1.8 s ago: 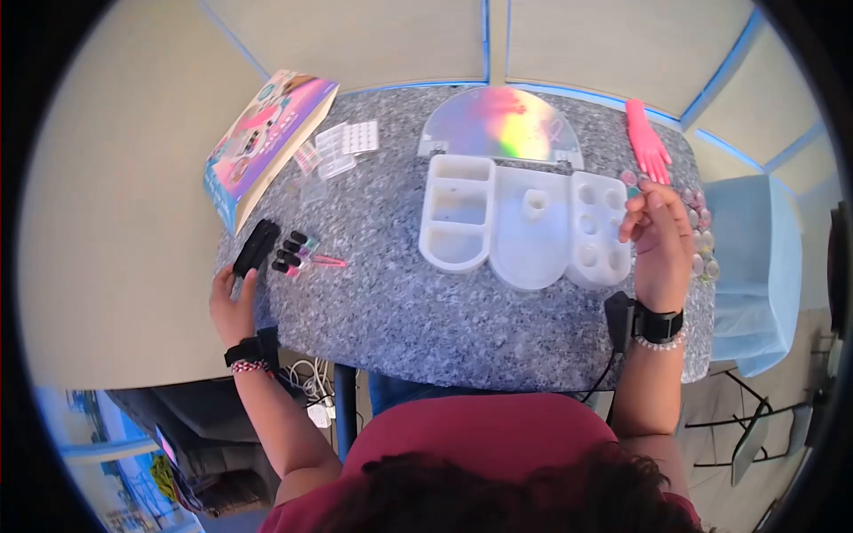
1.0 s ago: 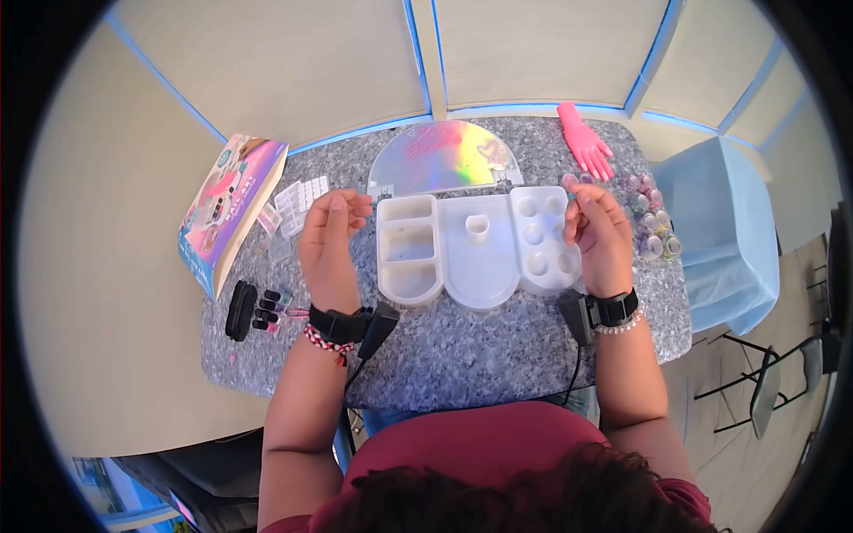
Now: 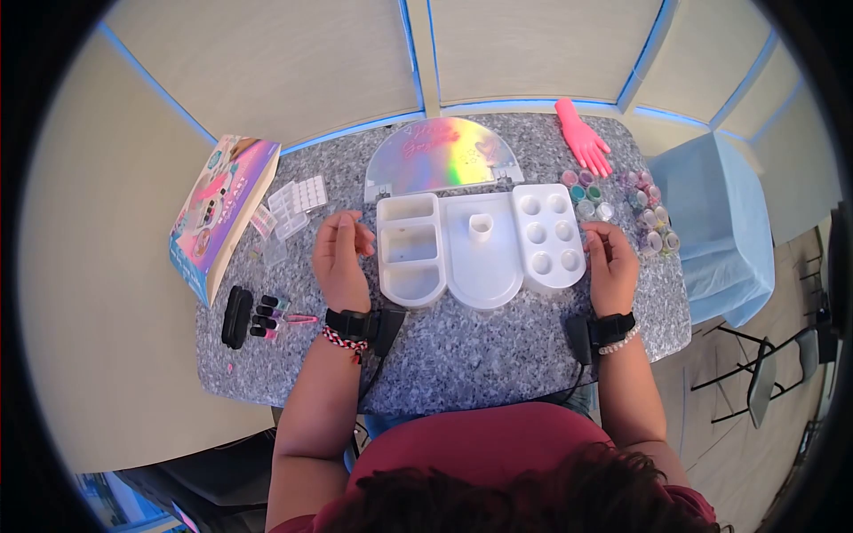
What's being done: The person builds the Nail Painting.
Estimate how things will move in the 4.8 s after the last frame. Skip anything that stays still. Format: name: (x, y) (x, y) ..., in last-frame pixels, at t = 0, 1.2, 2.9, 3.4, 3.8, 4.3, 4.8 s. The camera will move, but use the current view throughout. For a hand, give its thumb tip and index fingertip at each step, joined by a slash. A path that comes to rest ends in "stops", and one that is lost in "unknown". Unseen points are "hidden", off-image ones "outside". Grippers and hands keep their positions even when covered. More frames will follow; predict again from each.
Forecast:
left hand: (342, 216)/(358, 212) (350, 215)/(345, 254) unknown
right hand: (591, 231)/(588, 223) (606, 177)/(611, 215) stops

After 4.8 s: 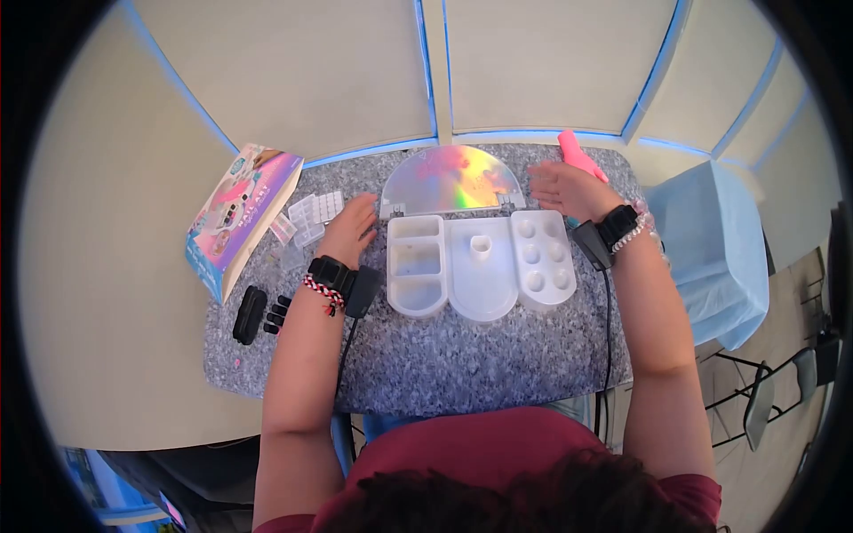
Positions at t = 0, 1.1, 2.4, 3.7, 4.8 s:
holographic semicircular backboard: (452, 180) (477, 139) (476, 187) (476, 193) (458, 198)
pink glitter pot: (566, 204) (566, 204) hidden hidden (523, 213)
left hand: (358, 190)/(373, 192) (387, 177)/(388, 166) (397, 210)/(396, 201) (395, 209)/(394, 201) (384, 231)/(392, 222)
right hand: (544, 160)/(528, 167) (562, 168)/(557, 156) (550, 208)/(553, 204) (553, 199)/(552, 194) (521, 215)/(524, 208)

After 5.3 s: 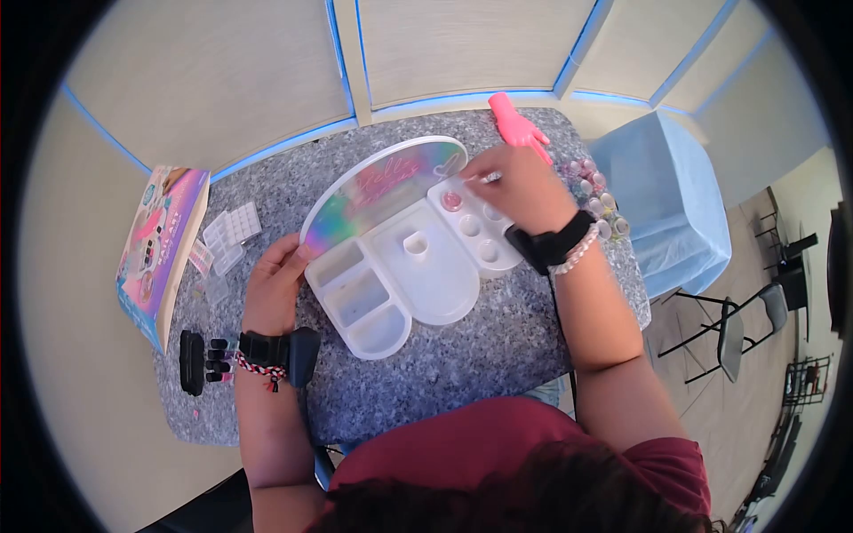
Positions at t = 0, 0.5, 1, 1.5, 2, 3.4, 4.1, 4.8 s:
teal-blue glitter pot: hidden (517, 189) (518, 188) (518, 186) (519, 185) (472, 227) stops
green glitter pot: hidden hidden hidden hidden (533, 185) (527, 180) (494, 206) (498, 216)
silver glitter pot: hidden (528, 204) (528, 204) (528, 204) (528, 204) (528, 204) (513, 223) (494, 246)
right hand: (476, 184)/(473, 175) (525, 170)/(533, 164) (484, 186)/(479, 175) (496, 183)/(490, 168) (519, 194)/(521, 177) (527, 185)/(532, 174) (504, 209)/(503, 194) (501, 253)/(497, 234)

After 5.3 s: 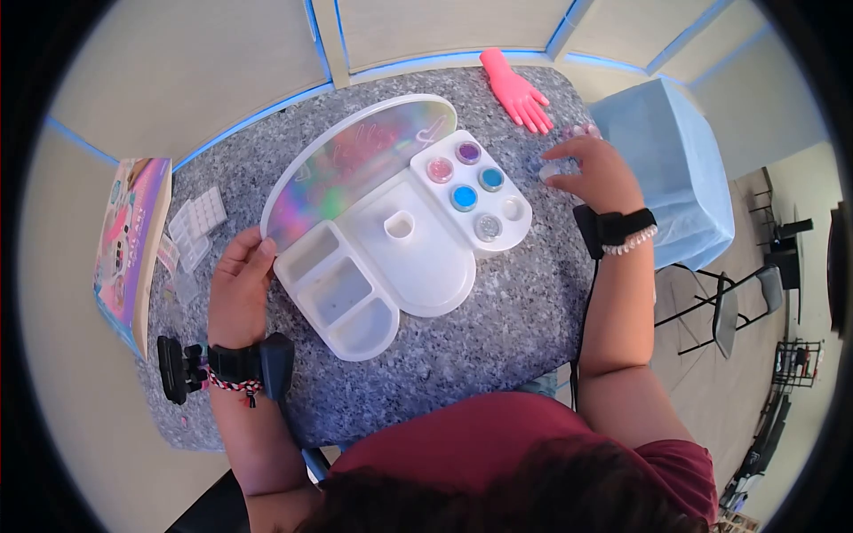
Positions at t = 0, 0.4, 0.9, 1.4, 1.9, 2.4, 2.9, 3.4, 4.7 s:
holographic semicircular backboard: (356, 161) (355, 162) (357, 164) (368, 144) stops
white glitter pot: (550, 172) (519, 210) (518, 214) (508, 224) (502, 251) (503, 271) stops
pink nail polish bottle: hidden hidden hidden hidden (189, 403) (194, 392) (301, 326) (288, 291) (274, 289)
light pink nail polish bottle: hidden hidden hidden hidden (192, 372) (192, 372) (192, 372) (192, 372) (236, 331)
left hand: (264, 241)/(272, 224) (263, 241)/(272, 223) (262, 240)/(274, 221) (229, 243)/(231, 219) (169, 401)/(156, 398) (194, 394)/(181, 390) (295, 334)/(280, 319) (287, 299)/(275, 282) (215, 351)/(201, 337)
right hand: (551, 178)/(552, 158) (532, 215)/(528, 190) (525, 219)/(521, 195) (523, 226)/(522, 199) (520, 228)/(524, 206) (558, 119)/(547, 123) (547, 128)/(536, 138) stops

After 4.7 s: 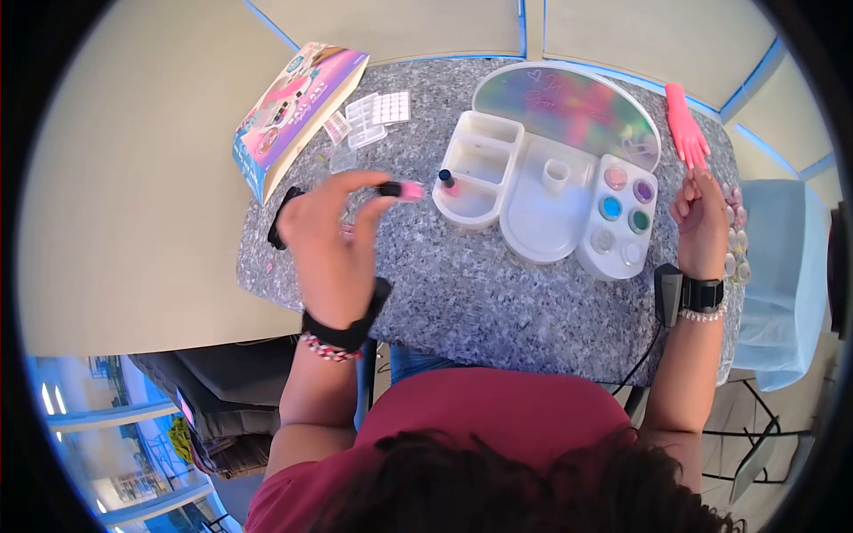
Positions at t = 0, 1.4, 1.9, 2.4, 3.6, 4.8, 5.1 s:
light pink nail polish bottle: (401, 191) (459, 186) stops
purple nail polish bottle: hidden (321, 215) (427, 190) (466, 184) (472, 190) stops
green nail polish bottle: (331, 208) (331, 208) (331, 208) (331, 208) (456, 213) (487, 195) (487, 195)
left hand: (374, 194)/(370, 177) (316, 208)/(311, 204) (412, 188)/(409, 180) (473, 184)/(471, 177) (447, 214)/(434, 199) (357, 211)/(333, 184) (322, 230)/(309, 222)
right hand: (702, 168)/(689, 171) (701, 230)/(690, 237) stops

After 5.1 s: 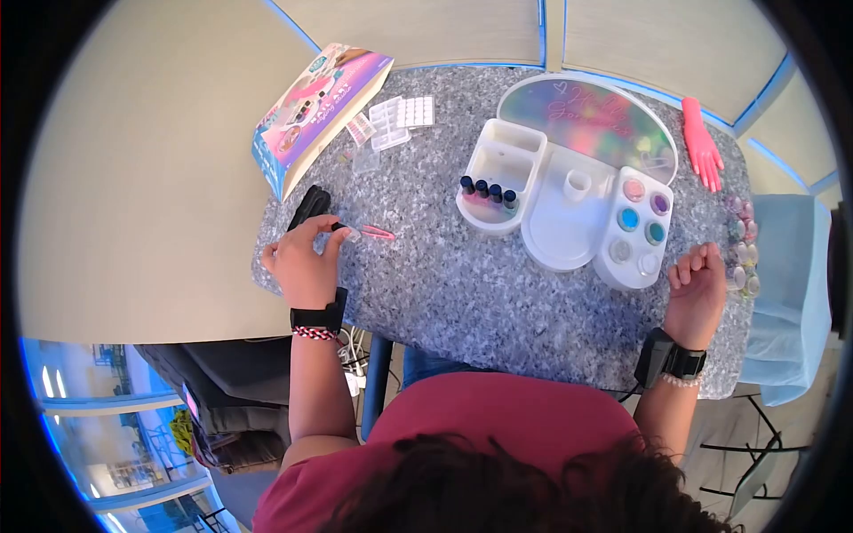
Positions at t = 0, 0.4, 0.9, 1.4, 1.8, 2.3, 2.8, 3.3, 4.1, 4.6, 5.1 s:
clear nail polish bottle: (344, 231) (470, 209) (477, 202) (481, 211) stops
pink tweezers: (378, 232) (379, 232) (380, 232) (381, 233) (482, 236) (510, 223) (518, 213) (562, 244) stops
small clear jar of nail decorations: hidden hidden hidden (752, 285) (752, 285) (752, 285) (752, 285) (752, 285) (762, 289) (661, 272) (651, 265)
left hand: (344, 230)/(331, 221) (461, 211)/(455, 197) (476, 204)/(471, 190) (384, 237)/(378, 220) (477, 239)/(481, 227) (509, 231)/(512, 217) (497, 207)/(492, 171) (420, 190)/(453, 175) (638, 318)/(645, 317) (666, 291)/(670, 276) (656, 270)/(666, 247)

